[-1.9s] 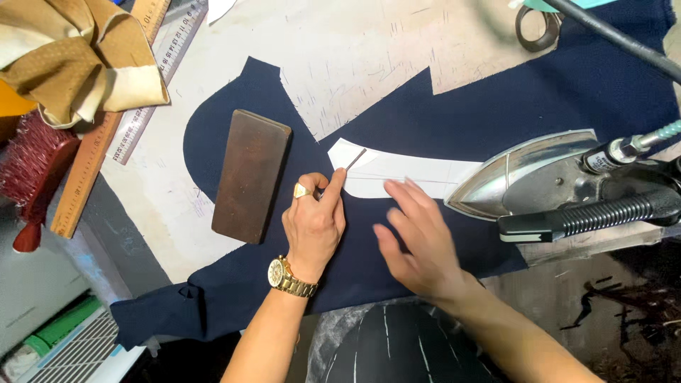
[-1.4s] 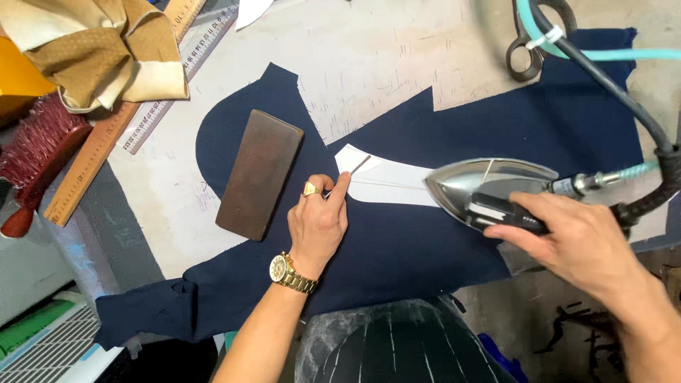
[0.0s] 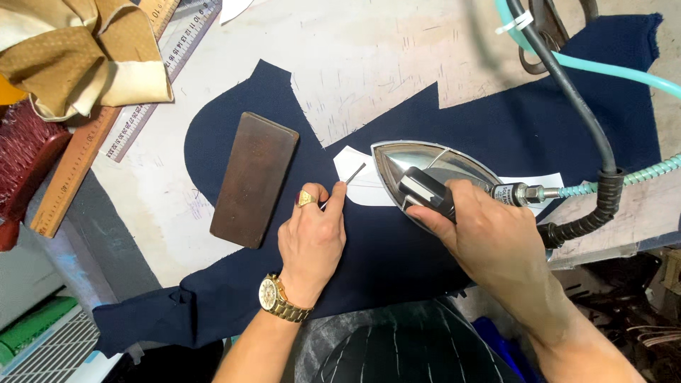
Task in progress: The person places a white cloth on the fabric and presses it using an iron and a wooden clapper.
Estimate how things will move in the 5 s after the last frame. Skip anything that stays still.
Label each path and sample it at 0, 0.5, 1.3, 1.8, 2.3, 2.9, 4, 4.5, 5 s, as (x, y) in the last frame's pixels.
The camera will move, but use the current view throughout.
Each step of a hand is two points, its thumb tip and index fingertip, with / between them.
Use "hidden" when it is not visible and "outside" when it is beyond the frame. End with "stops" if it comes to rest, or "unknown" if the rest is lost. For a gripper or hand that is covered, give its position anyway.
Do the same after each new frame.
steam iron with black handle: (447, 191) (449, 192) (450, 186) (450, 182) (444, 186) (443, 182) (438, 177) stops
thin metal awl: (340, 188) (319, 207) (334, 202) (334, 200) (326, 202) (323, 196) (318, 203) (316, 196) (312, 196)
left hand: (331, 202)/(338, 184) (324, 200)/(328, 194) (349, 190)/(355, 185) (348, 188)/(354, 185) (341, 188)/(348, 185) (338, 182)/(344, 179) (331, 188)/(339, 184) (330, 182)/(336, 177) (325, 180)/(331, 175)
right hand: (414, 217)/(456, 204) (412, 215)/(455, 199) (430, 206)/(463, 191) (424, 213)/(458, 197) (408, 207)/(458, 203) (410, 207)/(456, 198) (397, 196)/(449, 190) stops

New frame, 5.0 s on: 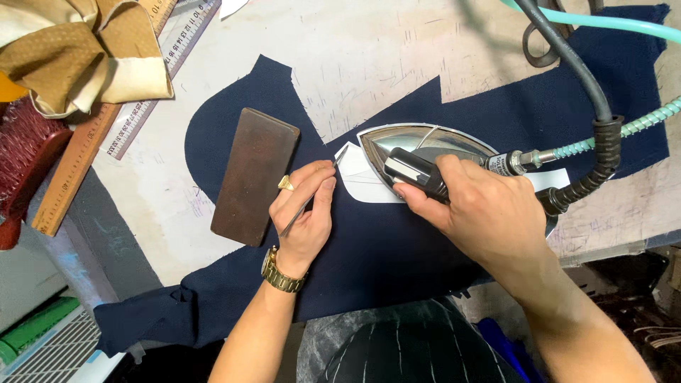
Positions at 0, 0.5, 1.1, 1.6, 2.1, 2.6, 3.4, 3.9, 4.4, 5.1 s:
steam iron with black handle: (439, 170) (439, 170) (434, 168) (415, 150) (422, 154) (456, 168) (429, 156) (417, 150) (425, 152) (416, 140)
thin metal awl: (314, 194) (315, 193) (315, 191) (312, 207) (308, 215) (314, 208) (312, 207) (307, 208) (308, 213) (316, 214)
left hand: (328, 177)/(334, 173) (329, 177)/(336, 172) (328, 176)/(336, 171) (324, 192)/(331, 188) (319, 199)/(325, 195) (324, 196)/(331, 192) (321, 194)/(325, 187) (313, 195)/(317, 189) (316, 199)/(319, 191) (325, 196)/(328, 190)
right hand: (400, 190)/(453, 185) (401, 188)/(450, 181) (394, 191)/(450, 186) (370, 180)/(432, 171) (383, 182)/(443, 172) (435, 180)/(475, 166) (399, 172)/(435, 150) (374, 173)/(435, 164) (385, 177)/(443, 166) (377, 163)/(431, 149)

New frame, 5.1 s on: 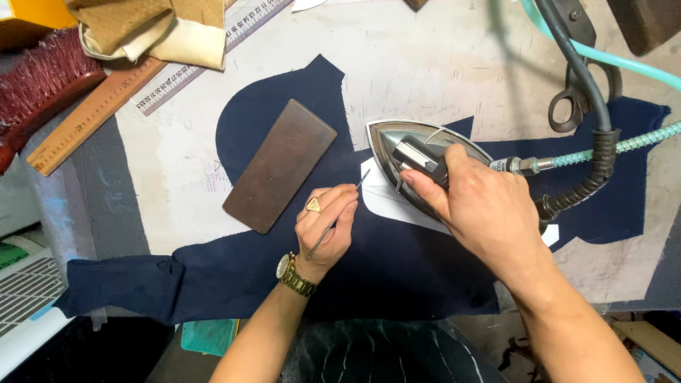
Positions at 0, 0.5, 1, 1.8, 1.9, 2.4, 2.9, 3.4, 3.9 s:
steam iron with black handle: (434, 168) (433, 148) (427, 166) (425, 178) (414, 177) (402, 175) (388, 167) (399, 164) (379, 169)
brown wooden clapper: (280, 166) (280, 166) (280, 166) (280, 166) (280, 166) (279, 157) (248, 159) stops
thin metal awl: (338, 215) (336, 218) (319, 250) (275, 253) (270, 253) (327, 241) stops
left hand: (351, 199)/(355, 194) (351, 200)/(356, 194) (332, 232)/(339, 229) (287, 234)/(290, 227) (289, 234)/(289, 224) (285, 198)/(274, 173) (278, 221)/(266, 204) (321, 268)/(323, 260) (309, 270)/(311, 258)
right hand: (408, 180)/(460, 180) (398, 188)/(457, 165) (390, 220)/(430, 183) (396, 200)/(446, 197) (370, 214)/(423, 205) (358, 218)/(403, 205) (339, 204)/(384, 187) (356, 206)/(399, 178) (636, 240)/(629, 220)

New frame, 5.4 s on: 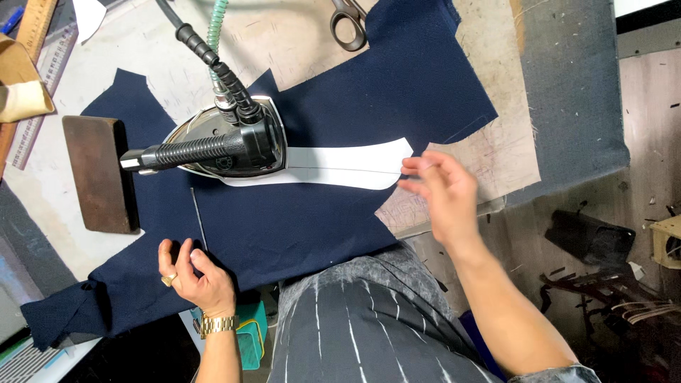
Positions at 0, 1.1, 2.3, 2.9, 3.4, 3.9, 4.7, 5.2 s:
small white cloth piece: (89, 18) (89, 18) (89, 18) (89, 18) outside (328, 208) (395, 145) (399, 144)
left hand: (192, 254)/(190, 242) (194, 250)/(191, 240) (337, 225)/(337, 213) (88, 185)/(89, 177) outside (303, 208)/(307, 210) (395, 167)/(401, 153) (416, 182)/(408, 155)
right hand: (423, 163)/(420, 158) (420, 180)/(415, 184) (347, 191)/(325, 176) (355, 157)/(356, 150) (325, 193)/(319, 188) (342, 209)/(342, 196) (402, 157)/(407, 141) (417, 149)/(414, 153)

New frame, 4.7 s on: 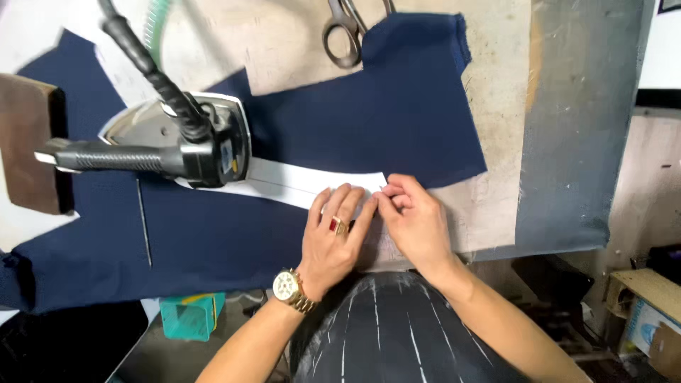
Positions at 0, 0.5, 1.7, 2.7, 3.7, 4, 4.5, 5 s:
left hand: (366, 213)/(376, 199) (387, 228)/(384, 199) (384, 225)/(383, 190) (382, 222)/(385, 189) (383, 220)/(384, 188) (381, 221)/(384, 190) (361, 237)/(365, 221) (62, 185)/(38, 168)
right hand: (379, 196)/(389, 180) (394, 196)/(390, 200) (387, 200)/(388, 200) (390, 201)/(392, 202) (388, 202)/(392, 204) (386, 202)/(391, 204) (391, 197)/(394, 200) (94, 193)/(77, 157)

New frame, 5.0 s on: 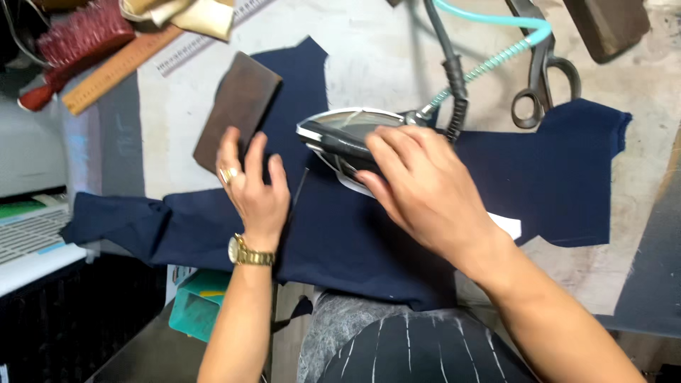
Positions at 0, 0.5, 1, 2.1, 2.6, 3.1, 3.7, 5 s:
steam iron with black handle: (372, 147) (388, 162) (374, 158) (478, 301) (536, 250) (539, 248) (541, 241) (542, 249)
brown wooden clapper: (238, 115) (231, 100) (233, 97) (364, 146) (364, 151) (355, 148) stops
thin metal awl: (297, 202) (297, 202) (297, 202) (297, 202) (297, 202) (297, 202) (378, 231) (512, 253)
left hand: (269, 155)/(263, 137) (262, 128)/(237, 94) (262, 123)/(238, 88) (356, 173)/(376, 148) (360, 178)/(372, 151) (304, 211)/(288, 206) (370, 238)/(369, 244) (506, 254)/(511, 250)
right hand: (361, 172)/(369, 142) (345, 185)/(379, 167) (329, 175)/(363, 158) (496, 312)/(510, 297) (561, 246)/(588, 274) (563, 252)/(593, 269) (583, 261)/(594, 237) (562, 257)/(591, 239)

